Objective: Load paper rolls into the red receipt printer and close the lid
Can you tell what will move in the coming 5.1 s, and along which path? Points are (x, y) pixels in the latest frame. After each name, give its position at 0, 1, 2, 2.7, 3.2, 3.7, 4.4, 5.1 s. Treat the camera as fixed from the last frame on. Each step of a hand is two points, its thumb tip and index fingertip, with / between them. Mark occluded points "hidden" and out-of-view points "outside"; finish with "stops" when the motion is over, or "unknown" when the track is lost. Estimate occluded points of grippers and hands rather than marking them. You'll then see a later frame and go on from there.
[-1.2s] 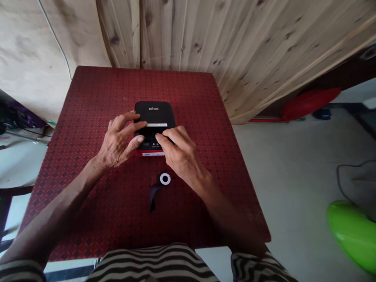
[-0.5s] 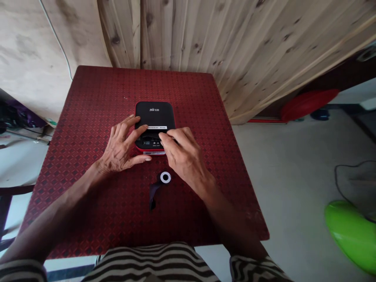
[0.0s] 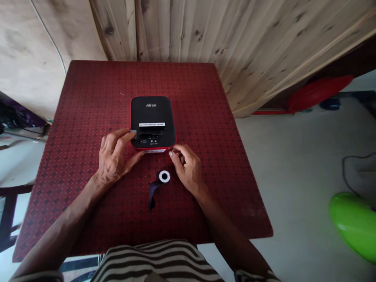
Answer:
black paper roll with white end: (164, 177) (164, 177) (164, 177) (164, 177) (164, 177) (162, 176) (152, 122) (150, 127)
black paper roll with white end: hidden (151, 124) (148, 119) (190, 156) (194, 158) stops
left hand: (143, 152)/(136, 133) (143, 151)/(137, 133) (144, 154)/(130, 130) (146, 155)/(131, 129) (149, 159)/(132, 130) (147, 156)/(132, 130) (146, 155)/(131, 130) (145, 157)/(128, 129)
right hand: (172, 153)/(170, 151) (179, 149)/(175, 143) (149, 121)/(145, 121) (186, 162)/(191, 152) (191, 169)/(197, 154) (164, 179)/(159, 171) (156, 121)/(149, 124) (160, 122)/(141, 124)

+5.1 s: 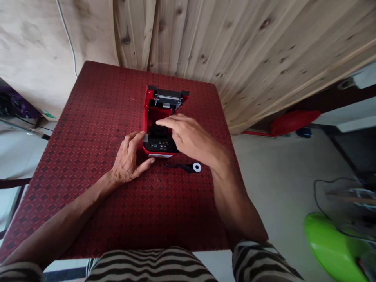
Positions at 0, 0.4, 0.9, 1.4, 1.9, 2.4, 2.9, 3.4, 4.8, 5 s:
black paper roll with white end: (161, 132) (161, 132) (162, 131) (163, 130) (165, 130) (165, 130) (165, 130) (161, 125) (160, 187) (160, 188)
left hand: (153, 160)/(143, 131) (159, 97)/(151, 68) (157, 149)/(160, 128) (161, 159)/(161, 130) (153, 154)/(152, 137) (154, 154)/(153, 136) (154, 152)/(151, 137) (152, 158)/(143, 133) stops
right hand: (172, 129)/(154, 128) (168, 140)/(161, 143) (175, 146)/(163, 146) (182, 155)/(178, 142) (149, 186)/(149, 187) (150, 184)/(149, 186) (152, 185)/(150, 186) (167, 122)/(159, 125) (160, 192)/(157, 181) (171, 195)/(173, 180)

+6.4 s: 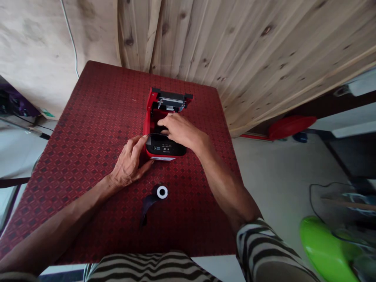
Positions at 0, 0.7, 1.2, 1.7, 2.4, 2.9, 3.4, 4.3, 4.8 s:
black paper roll with white end: (162, 130) (165, 133) hidden hidden hidden hidden (169, 132) (160, 128) (181, 128)
left hand: (152, 160)/(147, 135) (152, 110)/(144, 81) (163, 120)/(165, 117) (159, 143)/(161, 133) (154, 158)/(155, 141) (156, 159)/(156, 140) (161, 159)/(154, 140) (156, 158)/(148, 132) (156, 159)/(149, 132)
right hand: (163, 131)/(160, 134) (166, 146)/(161, 146) (180, 143)/(169, 145) (176, 145)/(167, 146) (184, 164)/(184, 159) (177, 164)/(181, 153) (177, 164)/(180, 153) (163, 127)/(158, 127) (182, 138)/(180, 127)

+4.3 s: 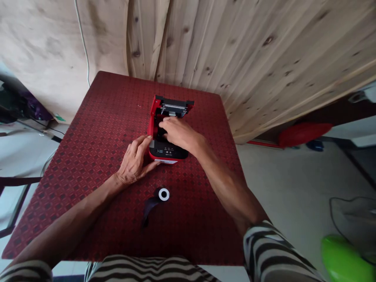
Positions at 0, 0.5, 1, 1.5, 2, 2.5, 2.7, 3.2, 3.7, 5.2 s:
black paper roll with white end: (163, 194) (163, 194) (163, 194) (163, 194) (179, 162) (165, 133) (164, 134) (164, 135) (164, 134) hidden
black paper roll with white end: (164, 132) (183, 133) (200, 167) stops
left hand: (159, 161)/(152, 136) (159, 162)/(153, 136) (161, 166)/(152, 136) (162, 168)/(153, 136) (160, 164)/(152, 137) (161, 163)/(153, 137) (161, 163)/(154, 137) (158, 163)/(154, 138) (156, 161)/(153, 135) (165, 155)/(167, 137)
right hand: (166, 132)/(161, 132) (184, 142)/(182, 132) (193, 171)/(198, 164) (174, 197)/(174, 184) (177, 172)/(177, 161) (171, 135)/(167, 136) (169, 134)/(166, 136) (170, 136)/(166, 134) (172, 130)/(165, 132) (179, 147)/(170, 149)

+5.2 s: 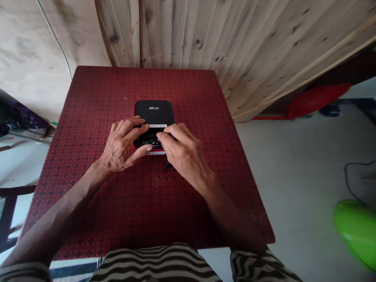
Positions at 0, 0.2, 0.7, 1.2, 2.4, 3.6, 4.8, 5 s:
black paper roll with white end: hidden hidden (156, 130) (156, 130) (151, 123) (152, 190) stops
black paper roll with white end: (194, 154) (194, 154) (194, 154) (194, 154) (194, 154) (194, 154) (150, 122) (151, 124)
left hand: (150, 148)/(150, 129) (154, 153)/(151, 130) (146, 154)/(139, 133) (146, 153)/(141, 134) (148, 156)/(131, 128) stops
right hand: (164, 137)/(156, 141) (164, 138)/(157, 140) (132, 206)/(138, 206) (135, 197)/(139, 202) (154, 118)/(149, 122) (152, 194)/(147, 185) (158, 122)/(148, 123) (161, 120)/(149, 125)

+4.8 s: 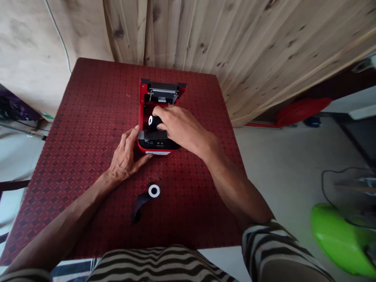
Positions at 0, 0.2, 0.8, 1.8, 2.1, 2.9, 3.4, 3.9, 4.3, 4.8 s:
left hand: (152, 156)/(138, 126) (152, 156)/(138, 126) (151, 156)/(138, 127) (155, 155)/(156, 123) (156, 160)/(157, 122) (146, 153)/(142, 131) (146, 152)/(145, 132) (148, 151)/(146, 134) (147, 152)/(143, 132) (149, 156)/(140, 127)
right hand: (163, 122)/(153, 121) (166, 120)/(153, 124) (165, 121)/(152, 126) (170, 140)/(161, 141) (169, 140)/(161, 142) (177, 154)/(177, 148) (170, 155)/(173, 148) (170, 155)/(173, 148) (183, 138)/(177, 133) (154, 124)/(151, 126)

